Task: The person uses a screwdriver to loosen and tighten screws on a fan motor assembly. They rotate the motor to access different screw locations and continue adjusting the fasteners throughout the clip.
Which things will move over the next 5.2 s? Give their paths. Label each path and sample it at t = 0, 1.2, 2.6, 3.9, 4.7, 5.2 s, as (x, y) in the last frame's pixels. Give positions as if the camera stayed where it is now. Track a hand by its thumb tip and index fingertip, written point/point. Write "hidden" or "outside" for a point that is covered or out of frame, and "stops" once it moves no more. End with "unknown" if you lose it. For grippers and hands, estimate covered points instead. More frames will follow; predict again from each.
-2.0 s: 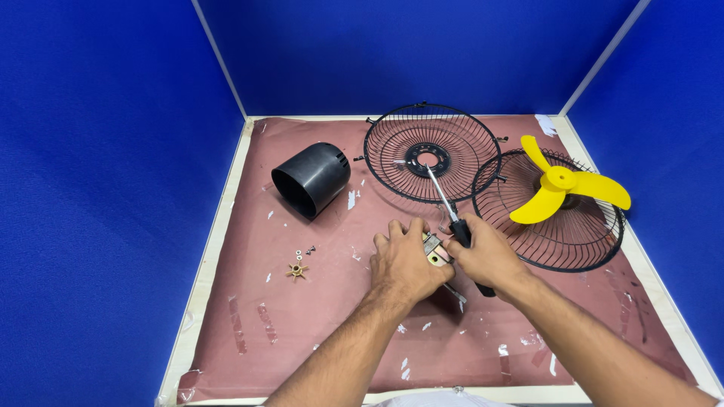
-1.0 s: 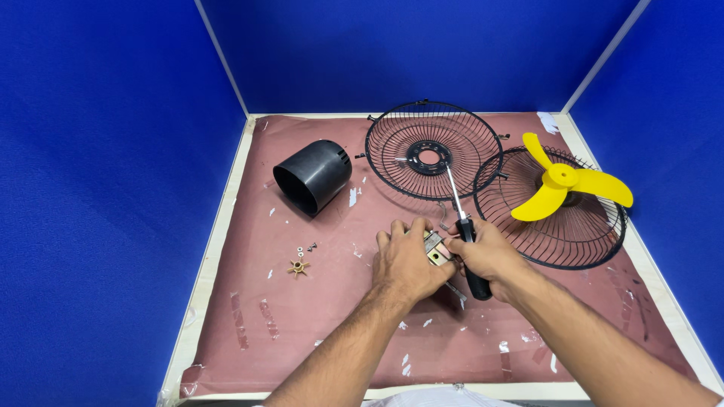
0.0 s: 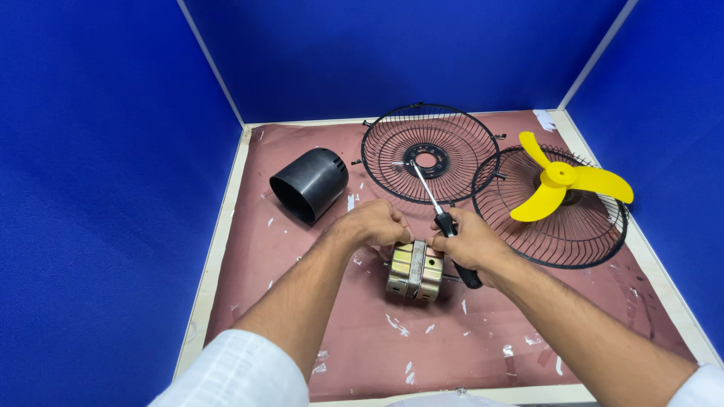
black-handled screwdriver: (443, 222) (439, 220) (507, 264) stops
right hand: (430, 243)/(433, 231) (432, 239)/(443, 222) (500, 279)/(497, 255) (497, 279)/(494, 256) (498, 276)/(494, 251) (498, 272)/(506, 250)

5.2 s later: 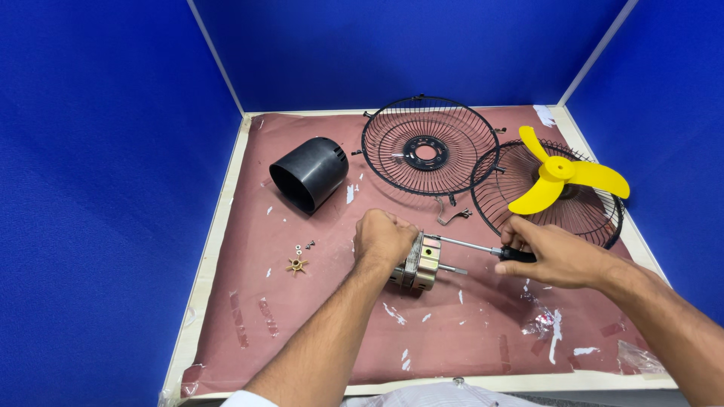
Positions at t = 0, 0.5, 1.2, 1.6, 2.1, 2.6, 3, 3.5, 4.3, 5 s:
black-handled screwdriver: (503, 252) (501, 246) (504, 251) (500, 249) (484, 228) (497, 230) (500, 233) (497, 233) (491, 223) (488, 210)
left hand: (415, 231)/(408, 233) (414, 230)/(408, 232) (415, 231)/(408, 233) (409, 233)/(403, 235) (403, 223)/(397, 227) (395, 223)/(396, 225) (396, 228)/(396, 228) (399, 226)/(396, 228) stops
right hand: (495, 263)/(504, 242) (500, 249)/(503, 244) (509, 250)/(518, 258) (520, 268)/(521, 238) (497, 222)/(502, 215) (525, 250)/(513, 230) (536, 247)/(520, 234) (533, 244)/(513, 232) (518, 205)/(517, 216) (528, 194)/(532, 195)

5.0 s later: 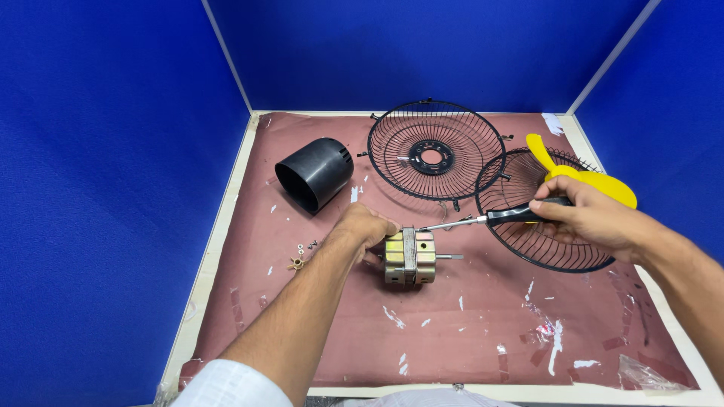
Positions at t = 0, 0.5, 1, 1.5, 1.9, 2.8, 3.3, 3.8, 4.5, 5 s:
black-handled screwdriver: (494, 217) (496, 224) (503, 224) (503, 218) (487, 207) (451, 194) (442, 188) (428, 191) (427, 189) (432, 191)
metal fan motor: (409, 257) (411, 257) (417, 260) (420, 260) (412, 258) (424, 264) (423, 264) (423, 263) (423, 263) (417, 267)
left hand: (399, 227)/(398, 226) (402, 229)/(401, 228) (415, 227)/(406, 236) (421, 232)/(406, 232) (406, 228)/(396, 232) (394, 242)/(404, 244) (394, 243)/(403, 245) (392, 242)/(401, 243) (393, 242)/(401, 244) (395, 238)/(406, 246)
right hand: (536, 203)/(540, 205) (541, 197)/(544, 218) (554, 211)/(549, 211) (560, 207)/(556, 200) (543, 190)/(542, 177) (470, 165)/(484, 144) (447, 156)/(463, 135) (433, 172)/(436, 133) (441, 157)/(438, 123) (448, 165)/(448, 133)

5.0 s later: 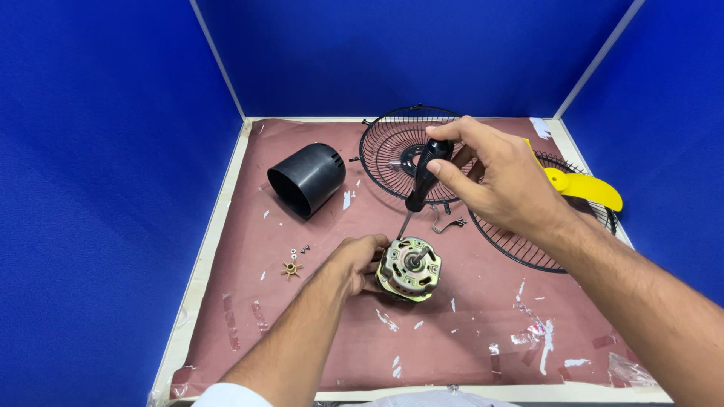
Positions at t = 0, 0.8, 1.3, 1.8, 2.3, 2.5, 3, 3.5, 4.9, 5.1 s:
black-handled screwdriver: (419, 193) (451, 188) (473, 196) (479, 199) (484, 202) (485, 213) (491, 219) (494, 222) (522, 232) (521, 236)
metal fan motor: (408, 269) (407, 252) (411, 251) (413, 253) (416, 255) (416, 257) (418, 259) (419, 259) (440, 262) (439, 263)
left hand: (386, 241)/(397, 249) (385, 227)/(387, 236) (395, 229)/(396, 236) (397, 231)/(398, 237) (403, 233)/(401, 237) (402, 233)/(401, 238) (405, 233)/(406, 238) (399, 233)/(403, 238) (427, 233)/(425, 226) (425, 235)/(417, 230)
right hand: (433, 167)/(432, 136) (487, 150)/(494, 145) (511, 178)/(523, 172) (512, 186)/(526, 170) (524, 198)/(530, 172) (525, 200)/(542, 196) (527, 221)/(539, 202) (522, 217)/(537, 212) (557, 218)/(554, 232) (559, 225)/(555, 240)

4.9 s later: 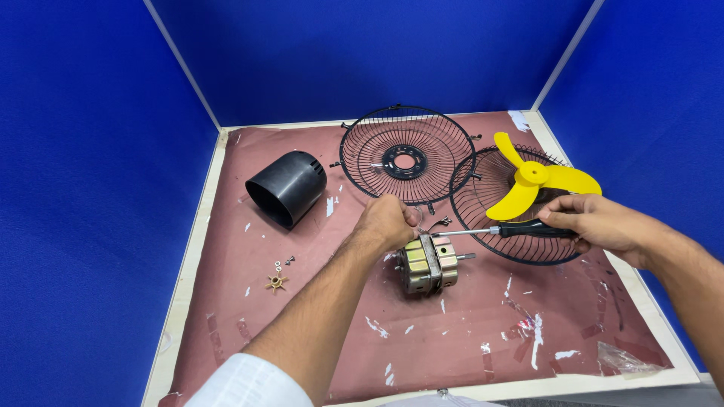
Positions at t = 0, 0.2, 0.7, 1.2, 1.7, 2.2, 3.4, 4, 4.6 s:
black-handled screwdriver: (507, 230) (507, 234) (502, 239) (500, 240) (479, 234) (469, 217) (459, 217) (463, 216) (482, 229)
metal fan motor: (428, 265) (427, 266) (428, 265) (430, 264) (407, 260) (393, 257) (396, 257) (400, 257) (403, 261)
left hand: (414, 237)/(411, 229) (411, 238)/(403, 234) (425, 224)/(401, 227) (455, 250)/(400, 229) (412, 240)/(381, 235) (385, 241)/(365, 234) (395, 243)/(370, 232) (401, 245)/(375, 231) (414, 251)/(389, 237)
right hand: (540, 214)/(539, 227) (543, 221)/(540, 236) (541, 229)/(533, 242) (539, 231)/(535, 245) (514, 219)/(512, 230) (513, 198)/(506, 198) (497, 198)/(494, 198) (506, 203)/(512, 194) (528, 231)/(539, 224)

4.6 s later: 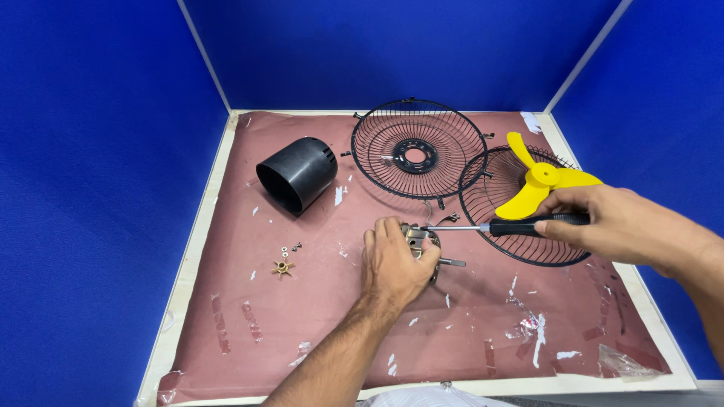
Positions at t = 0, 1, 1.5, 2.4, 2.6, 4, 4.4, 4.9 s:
right hand: (545, 232)/(556, 225) (545, 250)/(544, 219) (533, 255)/(542, 223) (550, 232)/(562, 228) (529, 231)/(539, 220) (544, 229)/(551, 203) (532, 233)/(538, 200) (530, 238)/(534, 210)

